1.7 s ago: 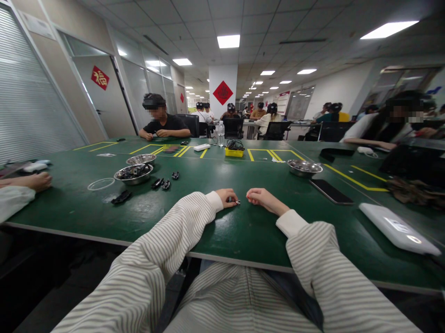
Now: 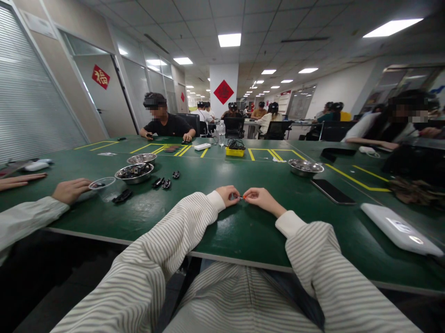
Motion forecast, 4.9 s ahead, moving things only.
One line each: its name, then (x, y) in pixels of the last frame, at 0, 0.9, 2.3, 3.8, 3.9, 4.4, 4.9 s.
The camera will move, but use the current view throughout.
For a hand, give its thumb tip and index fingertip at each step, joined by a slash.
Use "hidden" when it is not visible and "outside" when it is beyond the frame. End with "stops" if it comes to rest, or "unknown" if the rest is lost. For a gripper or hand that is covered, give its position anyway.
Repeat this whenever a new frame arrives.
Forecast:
small orange cap: (245, 197) (243, 195) (242, 194) hidden hidden (199, 179) hidden
left hand: (239, 201)/(239, 198) (240, 197)/(240, 194) (239, 196)/(242, 191) (197, 179)/(198, 173) (202, 177)/(203, 172) (231, 194)/(230, 187) (220, 183)/(220, 182)

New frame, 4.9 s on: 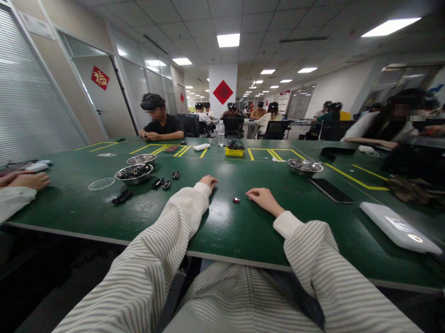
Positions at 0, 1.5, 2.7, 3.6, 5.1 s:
left hand: (220, 183)/(220, 182) (240, 203)/(242, 199) (240, 203)/(242, 199) (241, 200)/(239, 196) (241, 196)/(239, 194)

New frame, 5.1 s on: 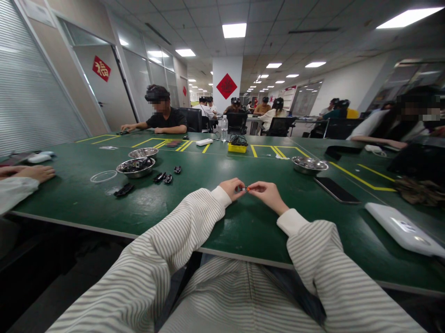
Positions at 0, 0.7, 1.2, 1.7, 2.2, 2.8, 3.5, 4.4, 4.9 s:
small orange cap: (248, 190) (248, 190) (248, 190) hidden hidden (197, 173) hidden hidden (242, 195)
left hand: (245, 193)/(243, 190) (246, 193)/(243, 190) (245, 193)/(245, 189) (243, 191)/(245, 188) (199, 175)/(198, 174) (213, 181)/(211, 176) (208, 175)/(203, 174) (239, 194)/(241, 185) (236, 197)/(236, 192)

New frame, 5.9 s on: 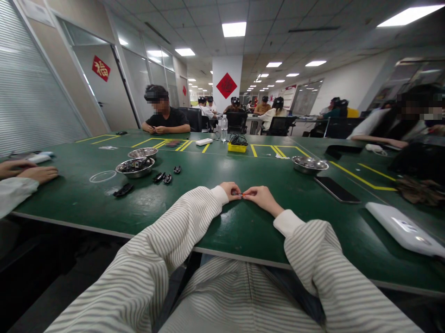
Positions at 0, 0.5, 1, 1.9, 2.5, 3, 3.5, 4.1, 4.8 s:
small orange cap: (243, 196) (244, 192) (244, 192) hidden hidden hidden (195, 172) hidden hidden
left hand: (240, 199)/(239, 195) (242, 194)/(241, 191) (242, 194)/(241, 191) (208, 178)/(208, 177) (197, 175)/(195, 170) (197, 173)/(196, 169) (235, 195)/(236, 189) (225, 182)/(220, 176) (232, 198)/(237, 193)

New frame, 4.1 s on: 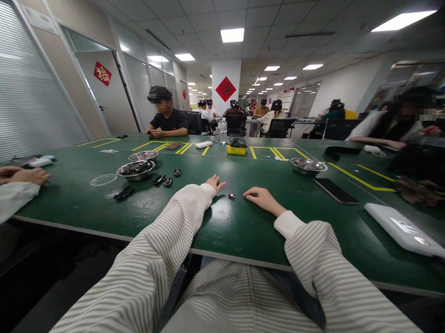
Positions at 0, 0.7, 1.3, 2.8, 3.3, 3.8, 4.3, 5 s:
small dark connector with metal tip: (232, 196) (232, 194) (235, 196) hidden hidden hidden (195, 177) hidden
left hand: (225, 184)/(219, 178) (232, 200)/(237, 195) (239, 201)/(239, 197) (222, 186)/(222, 181) (199, 178)/(199, 177) (201, 179)/(198, 174) (242, 205)/(244, 192) (206, 181)/(207, 180)

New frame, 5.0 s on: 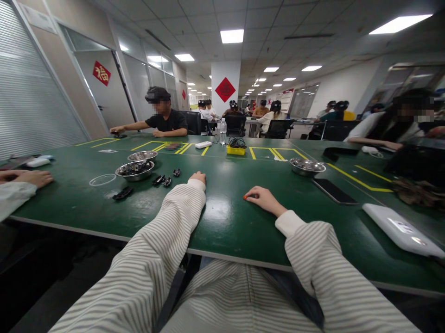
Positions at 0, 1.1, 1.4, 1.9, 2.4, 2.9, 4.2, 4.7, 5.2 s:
left hand: (205, 181)/(206, 180) (241, 204)/(240, 201) (241, 204)/(240, 201) (240, 204)/(240, 201) (237, 199)/(240, 197) (199, 178)/(200, 179) (213, 182)/(206, 176) (243, 211)/(250, 193) (240, 203)/(238, 200)

